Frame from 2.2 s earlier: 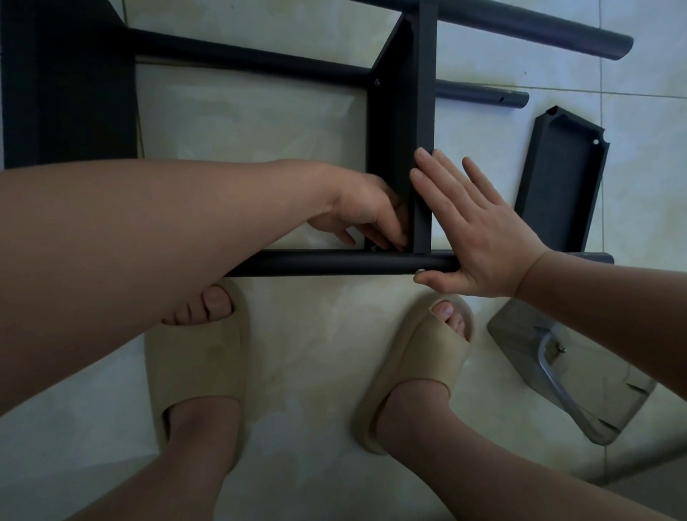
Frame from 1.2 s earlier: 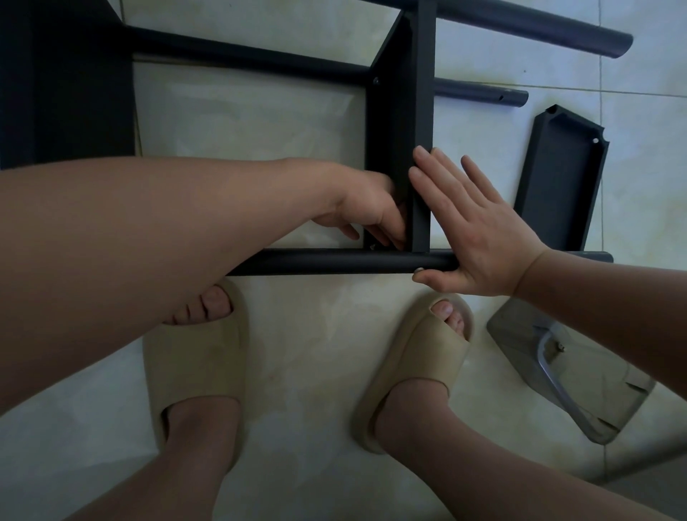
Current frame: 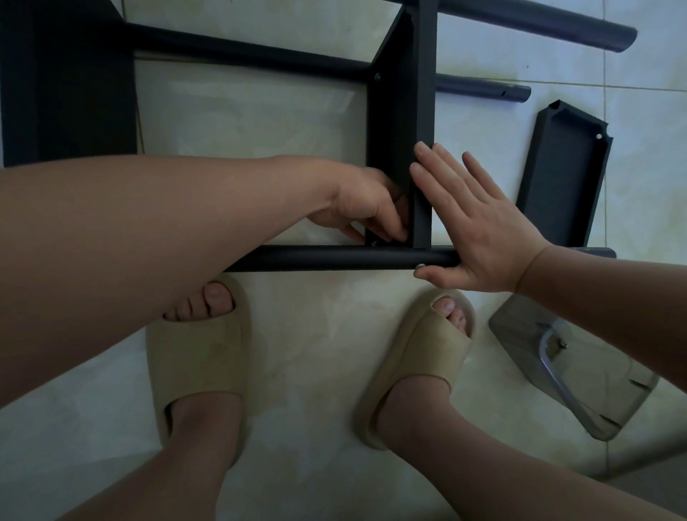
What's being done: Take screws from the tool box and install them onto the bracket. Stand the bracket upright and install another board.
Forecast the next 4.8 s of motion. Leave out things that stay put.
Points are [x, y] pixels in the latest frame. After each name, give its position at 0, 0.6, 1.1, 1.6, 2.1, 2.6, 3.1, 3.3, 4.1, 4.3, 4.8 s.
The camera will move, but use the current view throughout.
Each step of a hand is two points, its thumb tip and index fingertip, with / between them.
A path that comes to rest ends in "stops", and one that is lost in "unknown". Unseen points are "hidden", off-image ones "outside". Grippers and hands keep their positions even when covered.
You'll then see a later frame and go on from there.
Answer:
black shelf rack frame: [393, 140] [393, 140] [393, 140] [393, 140] [393, 140] [393, 140] [401, 126] [435, 62] hidden hidden hidden
left hand: [399, 240]/[411, 234] [400, 242]/[411, 238] [401, 243]/[411, 245] [398, 241]/[410, 232] [368, 212]/[360, 201] [483, 248]/[475, 213] [524, 241]/[511, 234] [608, 178]/[616, 177] unknown
right hand: [410, 260]/[419, 161] [410, 260]/[419, 161] [410, 260]/[419, 161] [409, 260]/[419, 161] [413, 265]/[416, 159] [526, 279]/[522, 232] [615, 246]/[608, 214] outside unknown

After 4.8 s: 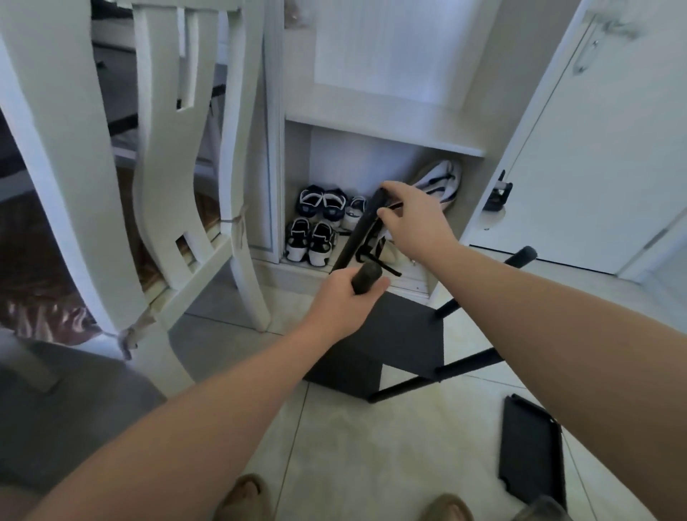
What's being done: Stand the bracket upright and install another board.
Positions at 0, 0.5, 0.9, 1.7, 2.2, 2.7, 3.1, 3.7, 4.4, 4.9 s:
black shelf rack frame: [389, 331] [376, 315] [394, 317] [395, 316] [402, 320] stops
black shelf board with notched corners: [531, 451] [531, 451] [531, 451] [531, 451] [531, 451] [531, 451] [531, 451] [540, 446] [626, 374] [599, 195]
left hand: [387, 278]/[376, 297] [357, 252]/[345, 271] [361, 255]/[358, 272] [353, 281]/[338, 292] [401, 370]/[382, 360] [509, 436]/[490, 427] [517, 456]/[495, 443] [513, 427]/[516, 429] [597, 369]/[576, 359] [511, 236]/[529, 227]
right hand: [382, 209]/[381, 185] [473, 256]/[482, 237] [476, 282]/[487, 278] [452, 329]/[459, 324] [496, 365]/[508, 344] [589, 468]/[605, 451] [560, 464]/[581, 461] [565, 456]/[561, 463] [679, 394]/[665, 392] [679, 186]/[651, 201]

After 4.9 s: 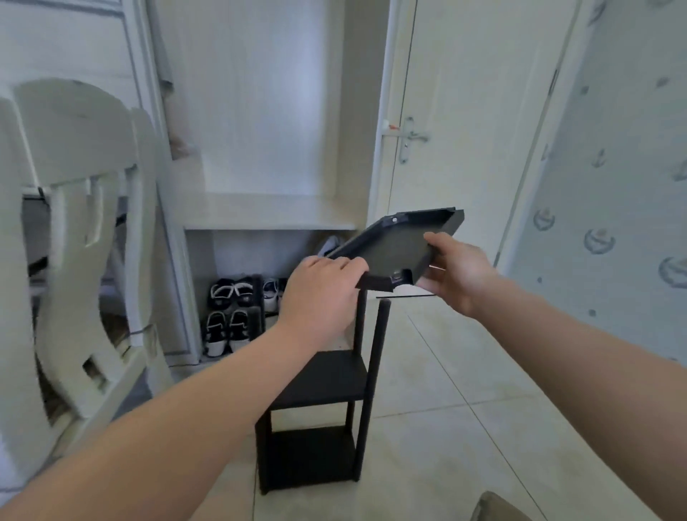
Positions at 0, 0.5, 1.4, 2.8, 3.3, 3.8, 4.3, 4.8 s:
black shelf board with notched corners: [395, 249] [329, 220] [345, 243] [318, 283] [318, 289] stops
left hand: [353, 283]/[360, 276] [290, 233]/[289, 220] [328, 294]/[332, 299] [302, 294]/[305, 303] [299, 300]/[299, 311] [295, 298]/[293, 311] [296, 301]/[293, 315] [298, 302]/[290, 316]
right hand: [424, 238]/[419, 247] [369, 240]/[374, 252] [368, 265]/[364, 265] [341, 291]/[345, 294] [342, 298]/[342, 304] [346, 297]/[344, 306] stops

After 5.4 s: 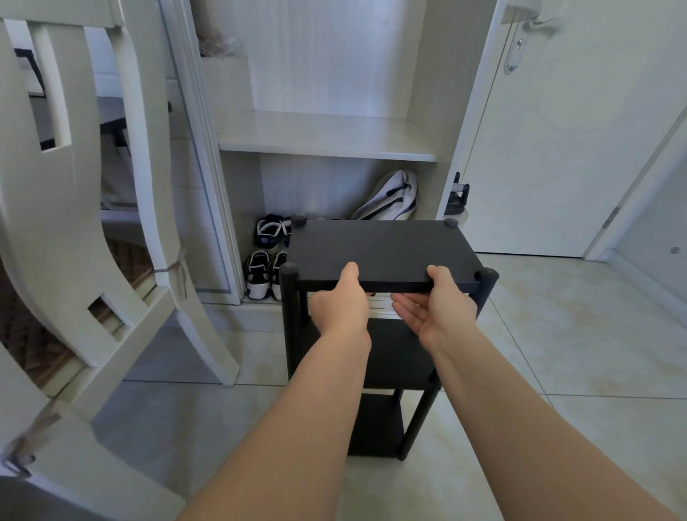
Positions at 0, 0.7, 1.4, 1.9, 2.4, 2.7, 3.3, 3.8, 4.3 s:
black shelf rack frame: [384, 354] [384, 354] [377, 359] [387, 361] [395, 384] [380, 377] [380, 375] [382, 381] [382, 381]
black shelf board with notched corners: [383, 254] [378, 254] [373, 257] [380, 256] [409, 260] [390, 258] [401, 264] [397, 270] [398, 275]
left hand: [352, 267]/[337, 286] [354, 270]/[341, 288] [345, 267]/[330, 289] [385, 277]/[382, 287] [424, 296]/[416, 304] [370, 282]/[370, 290] [370, 280]/[370, 294] [362, 284]/[363, 294] [362, 288]/[364, 299]
right hand: [421, 271]/[420, 281] [422, 271]/[417, 283] [471, 268]/[467, 290] [472, 275]/[474, 284] [472, 291]/[467, 304] [491, 278]/[486, 300] [453, 279]/[442, 294] [447, 294]/[444, 302] [448, 297]/[444, 304]

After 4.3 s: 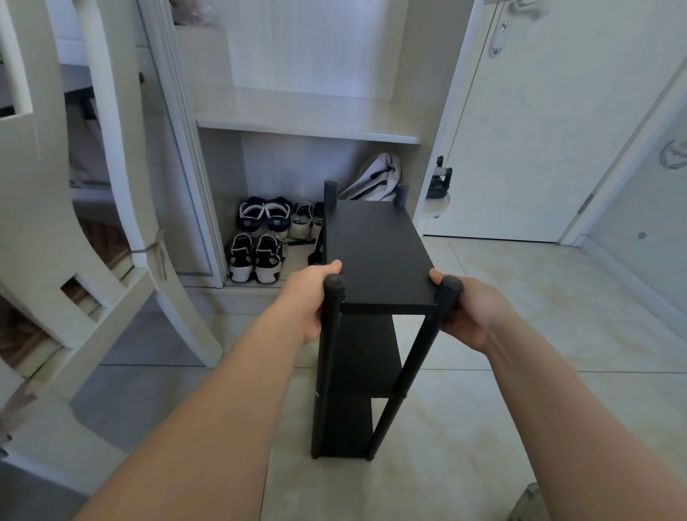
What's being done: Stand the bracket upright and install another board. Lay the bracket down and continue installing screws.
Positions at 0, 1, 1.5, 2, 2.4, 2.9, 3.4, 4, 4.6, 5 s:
black shelf rack frame: [363, 354] [363, 354] [366, 358] [379, 359] [393, 370] [360, 379] [335, 376] stops
black shelf board with notched corners: [378, 254] [377, 255] [380, 254] [458, 277] [501, 343] [451, 393] [417, 378] stops
left hand: [343, 266]/[346, 277] [308, 326]/[333, 308] [357, 340]/[346, 358] [430, 334]/[401, 350] [472, 377]/[454, 382] [433, 407]/[420, 399] [392, 423]/[386, 420] [459, 452]/[460, 418] outside/[498, 501] outside
right hand: [426, 275]/[422, 282] [452, 264]/[443, 263] [442, 304]/[431, 275] [525, 324]/[526, 291] [535, 359]/[520, 342] [484, 412]/[479, 405] [451, 425]/[445, 418] [508, 480]/[504, 434] outside outside

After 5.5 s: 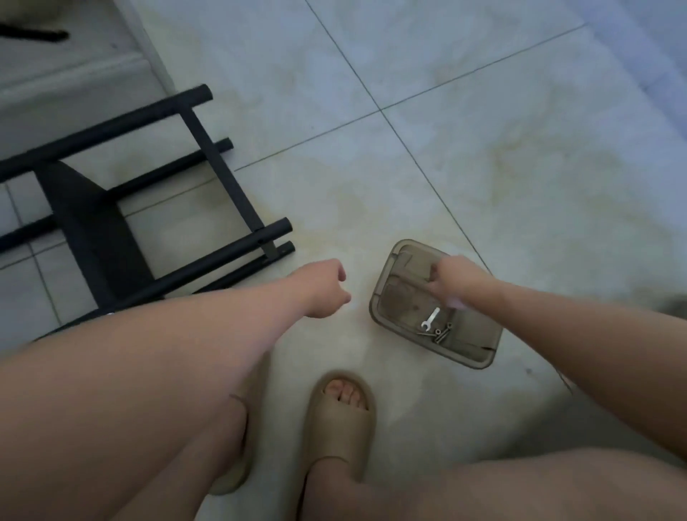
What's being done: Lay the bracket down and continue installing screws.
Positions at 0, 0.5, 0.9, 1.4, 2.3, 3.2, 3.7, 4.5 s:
small silver screw: hidden hidden [244, 238] [252, 237] [258, 243] hidden hidden hidden
left hand: [350, 290]/[342, 274] [184, 275]/[169, 272] [160, 252]/[162, 261] [223, 212]/[222, 238] [257, 220]/[247, 237] [257, 221]/[252, 239] [255, 220]/[250, 238] [253, 220]/[252, 244]
right hand: [435, 285]/[442, 293] [331, 238]/[301, 252] [254, 238]/[239, 238] [266, 242]/[261, 242] [272, 249]/[266, 248] [262, 252]/[261, 252] [254, 249]/[261, 251] [259, 248]/[267, 253]

